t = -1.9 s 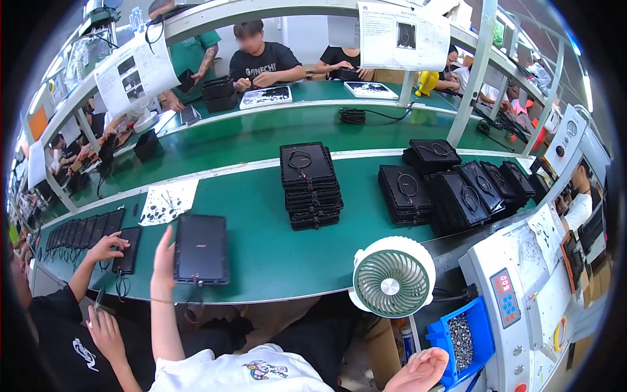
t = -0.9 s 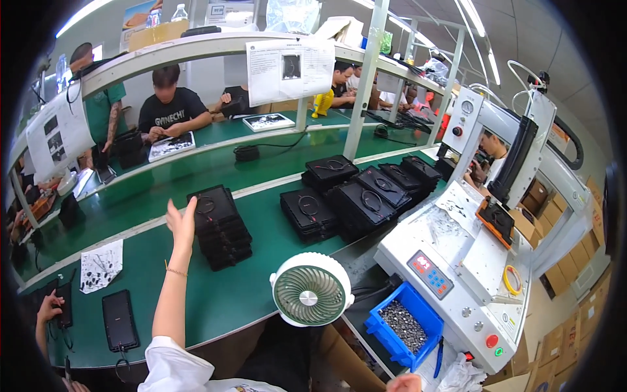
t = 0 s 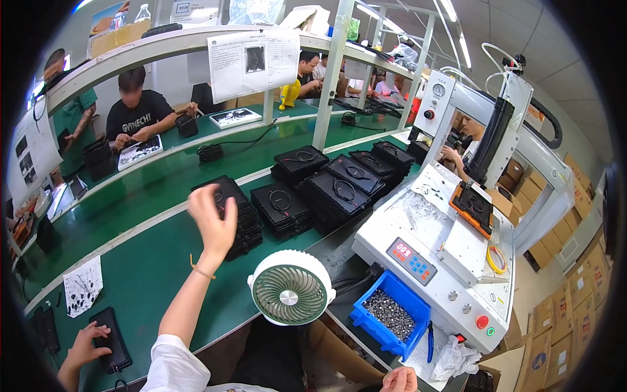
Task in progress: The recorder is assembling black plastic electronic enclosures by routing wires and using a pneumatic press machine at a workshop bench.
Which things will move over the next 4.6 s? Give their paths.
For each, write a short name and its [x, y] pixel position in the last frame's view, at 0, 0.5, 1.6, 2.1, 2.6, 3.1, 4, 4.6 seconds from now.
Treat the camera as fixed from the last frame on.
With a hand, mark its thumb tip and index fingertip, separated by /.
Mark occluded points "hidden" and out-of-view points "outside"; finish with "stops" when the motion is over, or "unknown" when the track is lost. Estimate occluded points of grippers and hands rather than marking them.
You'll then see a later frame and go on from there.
black plastic enclosure with cable: [279, 203] [277, 197] [290, 176] [330, 194] [359, 248] [356, 252] [394, 252] [526, 277]
black plastic enclosure with cable: [474, 207] [474, 207] [474, 207] [474, 207] [474, 207] [474, 207] [474, 207] [471, 226]
small metal nut: hidden hidden hidden [407, 309] [380, 331] [360, 329] hidden hidden
left hand: [231, 200]/[217, 185] [276, 222]/[273, 219] [270, 186]/[271, 186] [304, 220]/[310, 189] [351, 296]/[335, 233] [354, 300]/[343, 239] [380, 256]/[389, 241] [489, 232]/[455, 200]
right hand: [400, 367]/[394, 374] [404, 372]/[399, 376] [370, 303]/[372, 300] [408, 311]/[413, 304] [386, 338]/[385, 330] [364, 340]/[365, 331] [370, 296]/[430, 236] [508, 286]/[542, 262]

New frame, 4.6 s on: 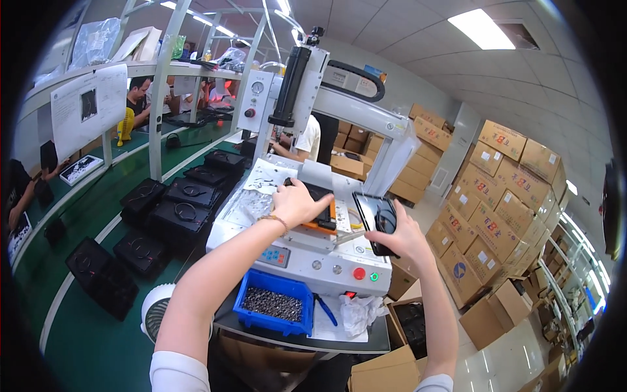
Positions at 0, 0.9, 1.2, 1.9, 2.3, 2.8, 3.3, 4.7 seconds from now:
black plastic enclosure with cable: [378, 222] [306, 198] [303, 201] [298, 188] stops
black plastic enclosure with cable: [312, 200] [229, 181] [229, 200] [246, 230] [248, 264] [273, 302] [277, 338] [224, 295]
left hand: [331, 199]/[290, 183] [243, 205]/[205, 157] [235, 227]/[200, 174] [249, 268]/[214, 199] [239, 308]/[211, 234] [266, 347]/[241, 272] [232, 300]/[247, 305] [221, 312]/[245, 268]
right hand: [368, 236]/[398, 203] [283, 199]/[315, 184] [295, 190]/[312, 185] [324, 212]/[325, 211] [383, 279]/[381, 272] [359, 288]/[357, 273] [330, 309]/[310, 304] [257, 358]/[262, 347]

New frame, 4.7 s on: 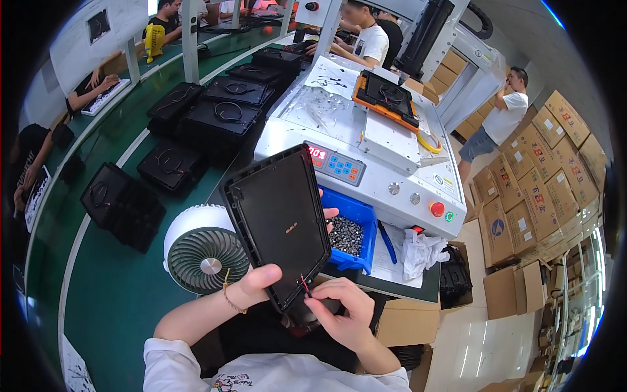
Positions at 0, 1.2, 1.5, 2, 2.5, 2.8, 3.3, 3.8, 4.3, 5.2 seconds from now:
black plastic enclosure with cable: [279, 225] [274, 231] [274, 233] [271, 235] [249, 248] [121, 327] [118, 391] outside stops
left hand: [279, 264]/[311, 187] [263, 256]/[314, 201] [264, 264]/[312, 203] [254, 260]/[310, 203] [196, 295]/[261, 211] [87, 335]/[101, 306] [91, 371]/[99, 362] [114, 338]/[111, 336] [345, 355]/[343, 339] [171, 178]/[162, 173]
right hand: [306, 303]/[317, 292] [305, 289]/[304, 296] [304, 286]/[300, 288] [306, 289]/[305, 282] [313, 299]/[295, 278] [334, 289]/[305, 272] [317, 285]/[299, 274] [292, 312]/[286, 303] [310, 320]/[303, 305] [360, 271]/[361, 265]

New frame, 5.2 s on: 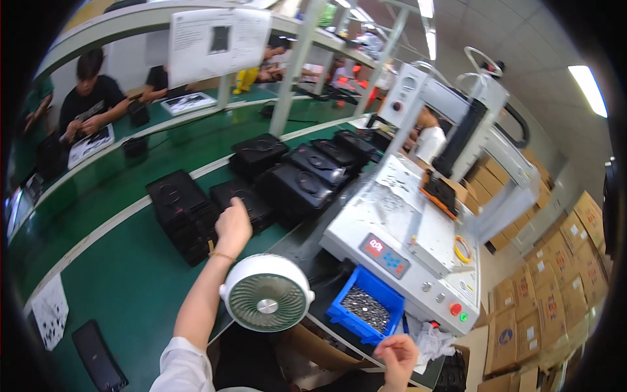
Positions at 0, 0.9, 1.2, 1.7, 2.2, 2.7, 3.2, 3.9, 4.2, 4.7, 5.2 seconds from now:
black plastic enclosure with cable: [441, 193] [441, 193] [441, 193] [441, 193] [441, 193] [441, 193] [441, 193] [441, 222] [441, 219] [402, 195] [397, 227]
black plastic enclosure with cable: [240, 201] [272, 174] [301, 200] [333, 244] [336, 252] [336, 253] [356, 254] [510, 282] [492, 265] [446, 222] [447, 223]
small metal nut: hidden hidden [390, 307] [375, 309] [341, 312] [341, 313] hidden hidden hidden hidden hidden
left hand: [243, 213]/[236, 205] [245, 185]/[256, 177] [283, 199]/[284, 179] [326, 252]/[316, 216] [330, 261]/[319, 223] [332, 259]/[323, 227] [358, 274]/[348, 233] [457, 244]/[431, 197] [459, 235]/[432, 192] [413, 212]/[379, 170] [386, 255]/[366, 186]
right hand: [383, 347]/[385, 342] [374, 316]/[375, 313] [397, 303]/[398, 298] [377, 309]/[380, 301] [338, 321]/[347, 308] [337, 324]/[352, 304] [344, 302]/[398, 234] [494, 285]/[526, 273] [476, 265]/[508, 257] [425, 214]/[459, 212] [451, 211]/[460, 220]

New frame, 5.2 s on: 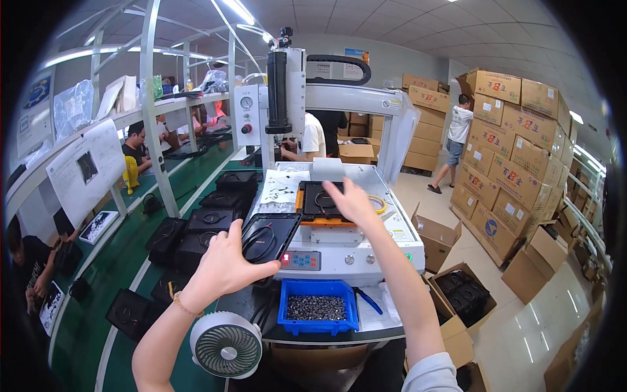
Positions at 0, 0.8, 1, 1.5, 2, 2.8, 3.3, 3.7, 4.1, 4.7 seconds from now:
black plastic enclosure with cable: [266, 240] [313, 298] [333, 315] [331, 352] [332, 357] [265, 306] [265, 318] [269, 321] [271, 326] [277, 329]
left hand: [271, 267]/[229, 225] [313, 344]/[276, 273] [332, 361]/[299, 292] [280, 340]/[295, 329] [303, 340]/[346, 348] [253, 320]/[284, 283] [257, 333]/[288, 294] [264, 337]/[291, 300] [272, 343]/[291, 299] [280, 347]/[297, 304]
right hand: [322, 187]/[341, 186] [403, 269]/[404, 250] [386, 286]/[368, 274] [374, 315]/[353, 313] [354, 341]/[344, 331] outside/[348, 378] [312, 365]/[311, 362] [313, 364]/[315, 366] [316, 362]/[317, 367] [319, 365]/[321, 368]

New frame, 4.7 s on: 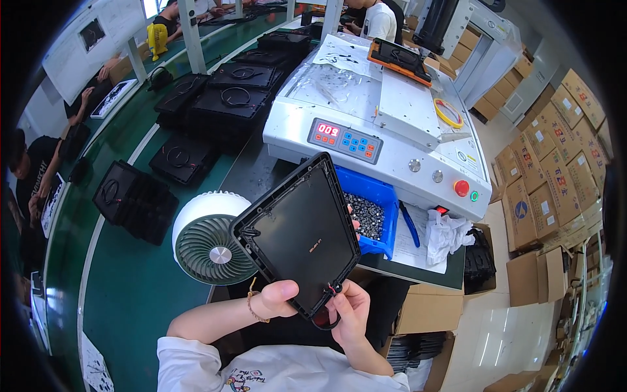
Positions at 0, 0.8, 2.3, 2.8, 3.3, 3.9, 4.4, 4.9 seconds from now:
black plastic enclosure with cable: [298, 236] [299, 238] outside outside outside outside hidden hidden
black plastic enclosure with cable: [182, 158] [182, 158] [182, 158] [182, 158] [182, 158] [178, 155] [165, 141] [159, 141]
left hand: [299, 281]/[335, 206] [284, 273]/[332, 234] outside/[137, 386] [108, 343]/[101, 347] [185, 177]/[200, 189] [181, 167]/[196, 173] [160, 168]/[167, 158] [142, 150]/[150, 133]
right hand: [334, 295]/[333, 299] [328, 293]/[323, 280] [324, 261]/[312, 272] [319, 270]/[301, 277] [349, 280]/[335, 282] [358, 267]/[355, 268] [333, 213]/[330, 206] [350, 214]/[350, 207]

